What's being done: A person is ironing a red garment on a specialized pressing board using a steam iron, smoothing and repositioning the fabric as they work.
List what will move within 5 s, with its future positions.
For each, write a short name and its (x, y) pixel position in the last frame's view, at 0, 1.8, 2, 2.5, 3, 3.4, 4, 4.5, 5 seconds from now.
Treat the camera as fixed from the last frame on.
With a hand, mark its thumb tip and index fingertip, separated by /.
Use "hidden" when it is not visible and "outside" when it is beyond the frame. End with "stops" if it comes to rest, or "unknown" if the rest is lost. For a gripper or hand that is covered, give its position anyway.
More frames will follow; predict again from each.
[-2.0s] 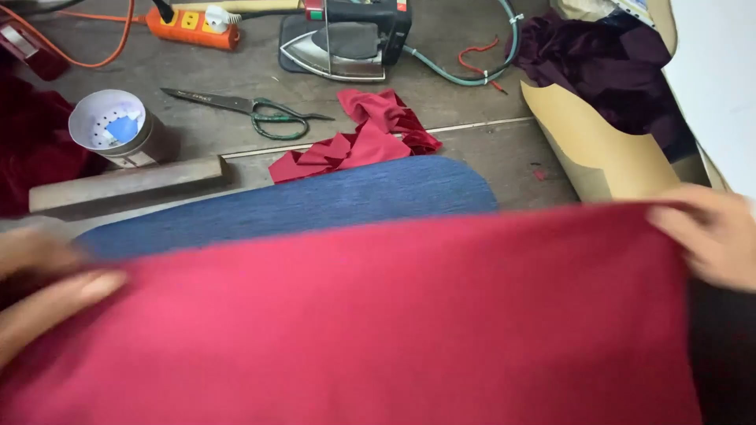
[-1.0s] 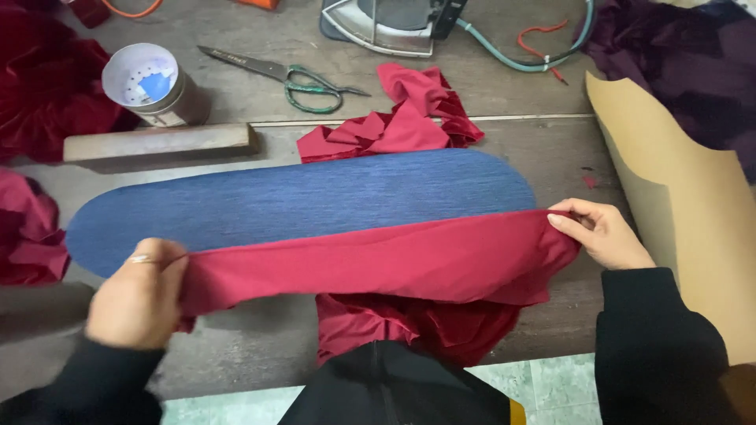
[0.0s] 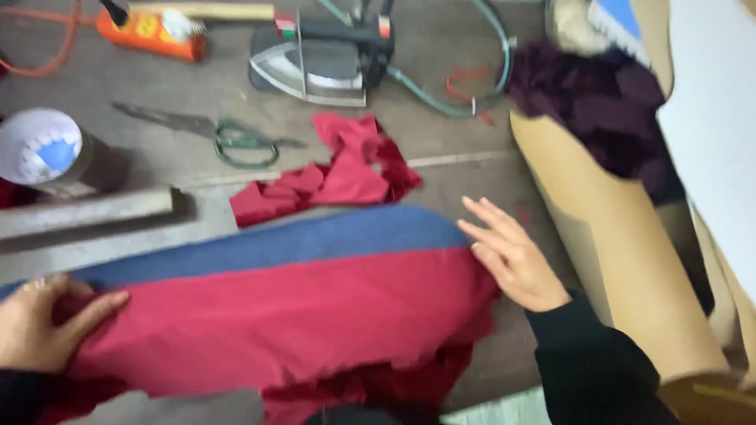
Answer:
red garment: (283, 325) hidden (280, 331) (290, 328) (280, 342) (279, 336) (275, 326) (288, 310) (294, 321)
steam iron: (321, 61) (529, 220) (508, 235) (439, 246) (315, 271) (177, 294) (327, 273) (525, 210) (367, 87)
right hand: (479, 246)/(459, 225) (540, 221)/(552, 218) (522, 248)/(536, 231) (445, 271)/(475, 251) (280, 309)/(313, 275) (88, 341)/(169, 301) (281, 306)/(335, 272) (514, 206)/(539, 195) (341, 65)/(375, 68)

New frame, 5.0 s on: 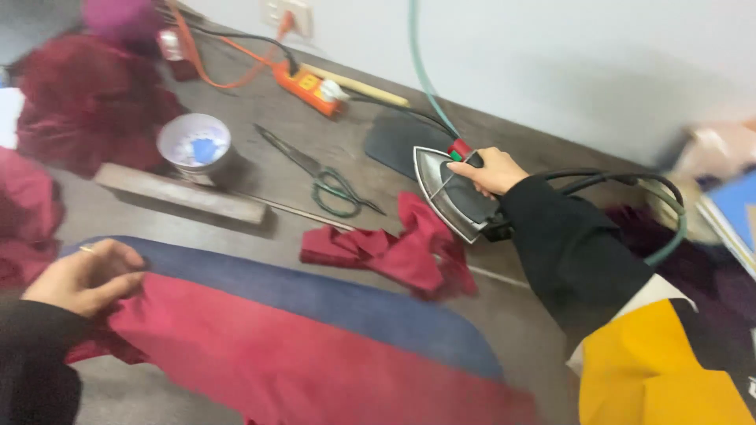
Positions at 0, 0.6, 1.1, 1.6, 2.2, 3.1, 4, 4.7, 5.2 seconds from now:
red garment: (307, 366) (323, 368) outside (341, 295) (288, 387) (311, 387) outside outside (311, 393)
steam iron: (461, 189) (410, 157) stops
left hand: (143, 279)/(141, 272) (146, 270)/(148, 262) (116, 334)/(113, 316) unknown
right hand: (448, 167)/(476, 180) (434, 197)/(437, 173) outside outside outside (488, 413)/(489, 414) outside outside (515, 401)/(514, 410)

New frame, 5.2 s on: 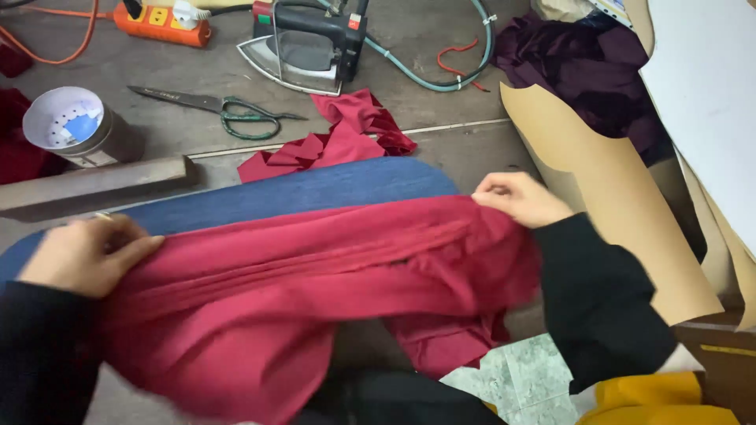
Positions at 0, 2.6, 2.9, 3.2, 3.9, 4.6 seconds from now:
red garment: (307, 272) (321, 295) (337, 264) (332, 270) (276, 268) (319, 280)
steam iron: (305, 50) (305, 50) (305, 50) (305, 50) (298, 44) (471, 130)
left hand: (160, 242)/(145, 255) (100, 244)/(97, 281) (183, 236)/(163, 251) (188, 237)/(167, 255) (196, 256)/(177, 270) (182, 244)/(164, 263)
right hand: (475, 196)/(477, 206) (532, 203)/(529, 211) (469, 199)/(471, 209) (476, 192)/(480, 198) (273, 11)/(287, 29) (488, 111)/(482, 110)

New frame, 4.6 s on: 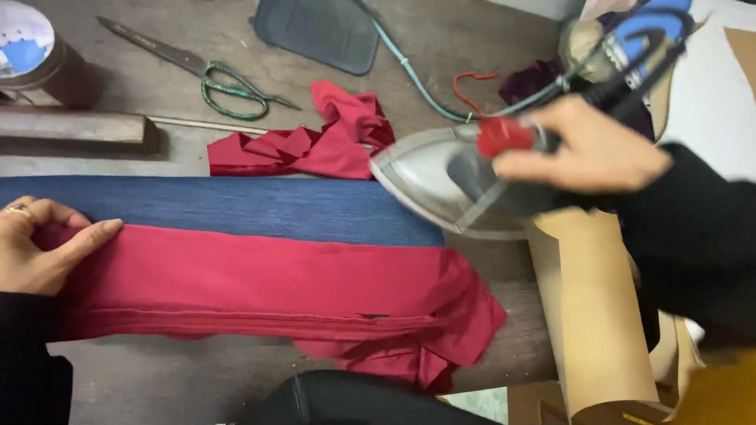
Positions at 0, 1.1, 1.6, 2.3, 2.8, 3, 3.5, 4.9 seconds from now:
red garment: (272, 289) (259, 310) (262, 301) (146, 305) (64, 288) (109, 295) (164, 340) (224, 235)
steam iron: (472, 177) (273, 258) (124, 249) (393, 72) (305, 25) (301, 17) (322, 20) (322, 20)
left hand: (116, 222)/(88, 239) (64, 243)/(37, 241) (9, 259)/outside (30, 259)/(13, 262) (30, 265)/(18, 276) (26, 252)/(11, 268) outside unknown
right hand: (497, 167)/(490, 160) (219, 294)/(297, 264) outside/(121, 246) (363, 24)/(413, 43) outside outside (322, 376)/(333, 337) (484, 248)/(493, 232)

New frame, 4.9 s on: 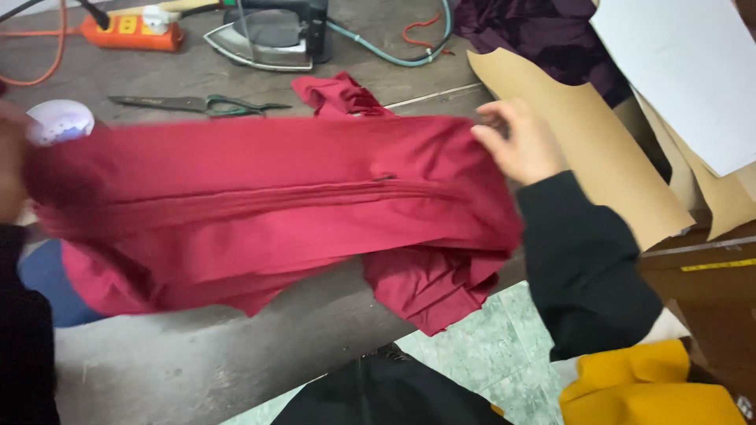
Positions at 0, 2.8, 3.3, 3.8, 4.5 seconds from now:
red garment: (272, 207) (308, 26) (291, 169) (287, 216) (283, 218)
right hand: (475, 132)/(477, 117) outside (568, 116)/(554, 93) (496, 191)/(483, 210) (440, 101)/(458, 110)

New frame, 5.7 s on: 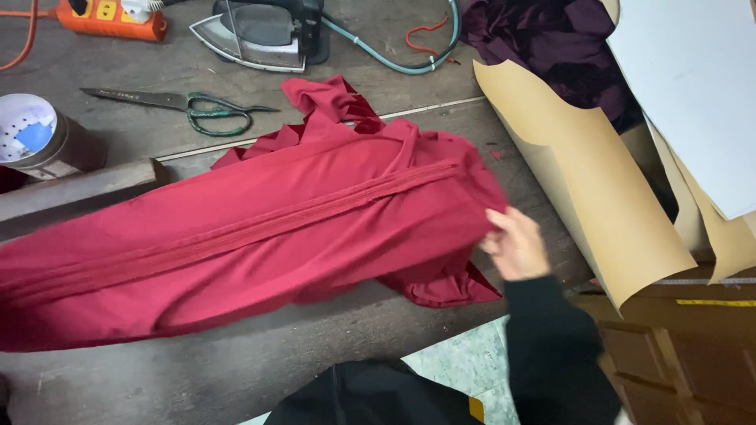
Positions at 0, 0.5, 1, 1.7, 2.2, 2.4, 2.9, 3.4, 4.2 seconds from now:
red garment: (266, 230) (251, 237) (233, 245) (253, 256) (252, 244) (249, 244) (248, 247) (240, 248) (261, 235)
right hand: (482, 215)/(487, 217) (475, 177)/(462, 182) (460, 174)/(441, 179) (465, 205)/(472, 215) (421, 159)/(414, 143) (393, 170)/(386, 146) (395, 170)/(386, 144) (394, 168)/(387, 143) (375, 203)/(365, 167)

